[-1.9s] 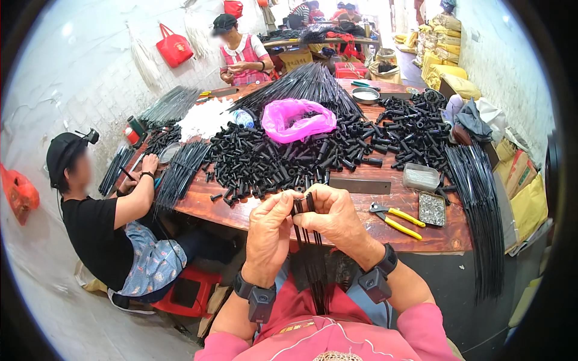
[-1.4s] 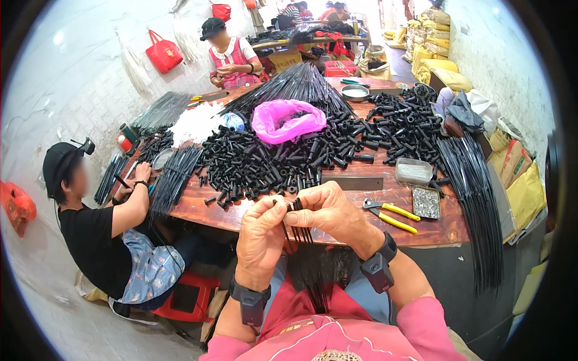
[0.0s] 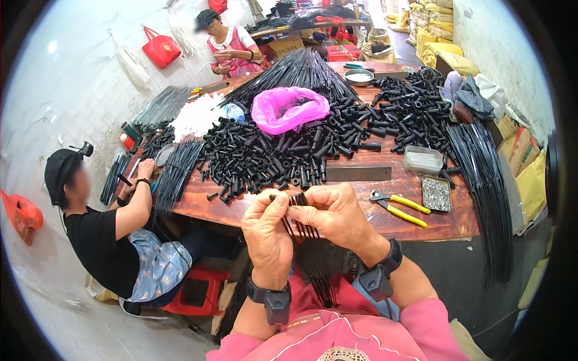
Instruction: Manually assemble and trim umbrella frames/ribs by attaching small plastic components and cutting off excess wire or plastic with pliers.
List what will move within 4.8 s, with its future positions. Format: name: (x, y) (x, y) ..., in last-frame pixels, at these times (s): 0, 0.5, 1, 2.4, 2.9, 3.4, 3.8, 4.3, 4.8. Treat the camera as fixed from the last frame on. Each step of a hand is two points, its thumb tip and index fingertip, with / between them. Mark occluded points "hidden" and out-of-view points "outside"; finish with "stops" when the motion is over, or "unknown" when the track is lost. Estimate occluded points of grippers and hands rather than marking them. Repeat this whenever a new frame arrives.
bundle of black umbrella ribs threaded on wire: (310, 245) (324, 239) (349, 231) (336, 246) (327, 246) (327, 243) (323, 246) (321, 248) (313, 249)
black plastic umbrella hub: hidden hidden hidden (298, 166) (304, 166) (312, 176) (305, 181) (302, 190) (289, 194)
left hand: (279, 198)/(280, 195) (308, 209)/(306, 188) (303, 206)/(301, 196) (287, 156)/(290, 153) (293, 155)/(306, 153) (303, 169)/(309, 163) (291, 171)/(301, 170) (296, 192)/(304, 178) (290, 200)/(296, 181)
right hand: (290, 215)/(288, 217) (318, 196)/(314, 196) (356, 177)/(350, 178) (329, 198)/(325, 199) (314, 201)/(310, 200) (313, 199)/(318, 207) (305, 202)/(314, 209) (303, 213)/(322, 217) (303, 209)/(299, 213)

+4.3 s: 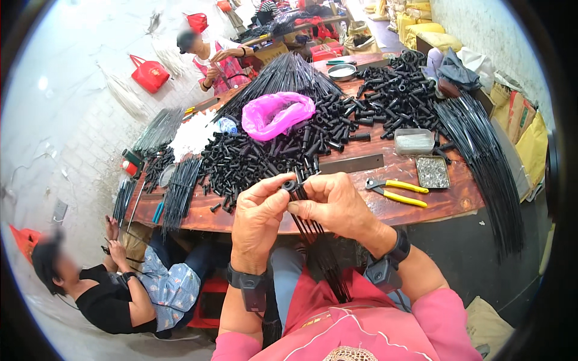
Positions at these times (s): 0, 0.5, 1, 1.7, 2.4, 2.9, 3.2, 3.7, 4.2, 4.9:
bundle of black umbrella ribs threaded on wire: (315, 239) (307, 241) (302, 253) (300, 260) (317, 243) (323, 245) (319, 244) (290, 228) (309, 257) (313, 259)
black plastic umbrella hub: (289, 186) (277, 191) (272, 208) (272, 223) (301, 183) (311, 189) (303, 188) (252, 181) (292, 238) (288, 235)
left hand: (283, 188)/(289, 174) (278, 196)/(282, 178) (266, 219)/(280, 197) (270, 235)/(281, 214) (292, 194)/(297, 193) (305, 199)/(304, 200) (307, 195)/(321, 173) (270, 191)/(263, 175) (280, 250)/(311, 237) (271, 239)/(302, 236)
right hand: (294, 207)/(313, 209) (292, 203)/(290, 208) (286, 219)/(295, 228) (285, 237)/(291, 238) (305, 197)/(315, 203) (316, 206)/(314, 208) (310, 200)/(300, 208) (290, 253)/(291, 237) (313, 276)/(318, 274) (311, 237)/(310, 223)

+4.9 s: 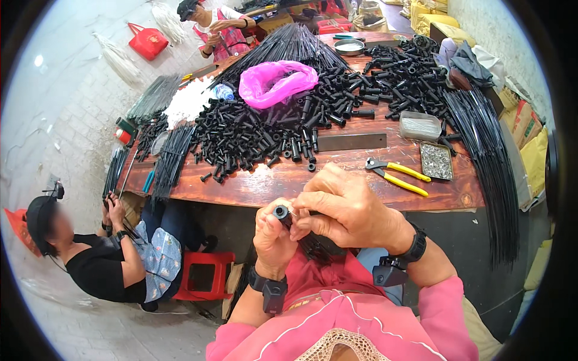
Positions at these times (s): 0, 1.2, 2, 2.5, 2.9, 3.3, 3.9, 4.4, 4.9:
bundle of black umbrella ribs threaded on wire: (305, 242) (323, 238) (290, 241) (291, 243) (288, 245) (285, 245) (284, 252) (288, 249) (291, 249)
black plastic umbrella hub: (281, 213) (308, 220) (263, 213) (275, 207) (273, 213) (273, 213) (274, 227) (278, 234) (279, 235)
yellow-handled cutting pliers: (396, 174) (396, 174) (384, 190) (313, 211) (318, 209) (321, 207) (328, 220) (330, 222) (334, 226)
left hand: (261, 217)/(295, 215) (288, 220)/(316, 225) (237, 210)/(277, 211) (256, 199)/(294, 190) (257, 210)/(295, 195) (259, 216)/(295, 196) (282, 238)/(294, 203) (307, 249)/(304, 210) (307, 250)/(307, 216)
right hand: (305, 217)/(306, 203) (323, 221)/(326, 225) (381, 200)/(375, 196) (327, 213)/(317, 183) (331, 206)/(324, 182) (334, 204)/(329, 184) (333, 237)/(332, 223) (346, 234)/(337, 210) (355, 235)/(345, 211)

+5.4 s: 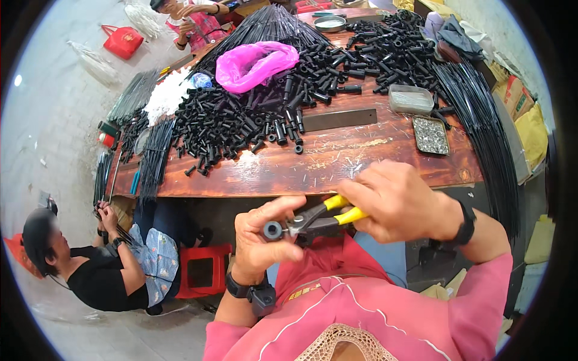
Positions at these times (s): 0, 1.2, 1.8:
black plastic umbrella hub: (273, 231) (261, 210) (262, 207)
yellow-handled cutting pliers: (336, 211) (313, 204) (312, 200)
left hand: (302, 253)/(296, 197) (229, 202)/(283, 187) (230, 195)/(282, 185)
right hand: (355, 227)/(350, 198) (330, 210)/(323, 169) (323, 196)/(332, 187)

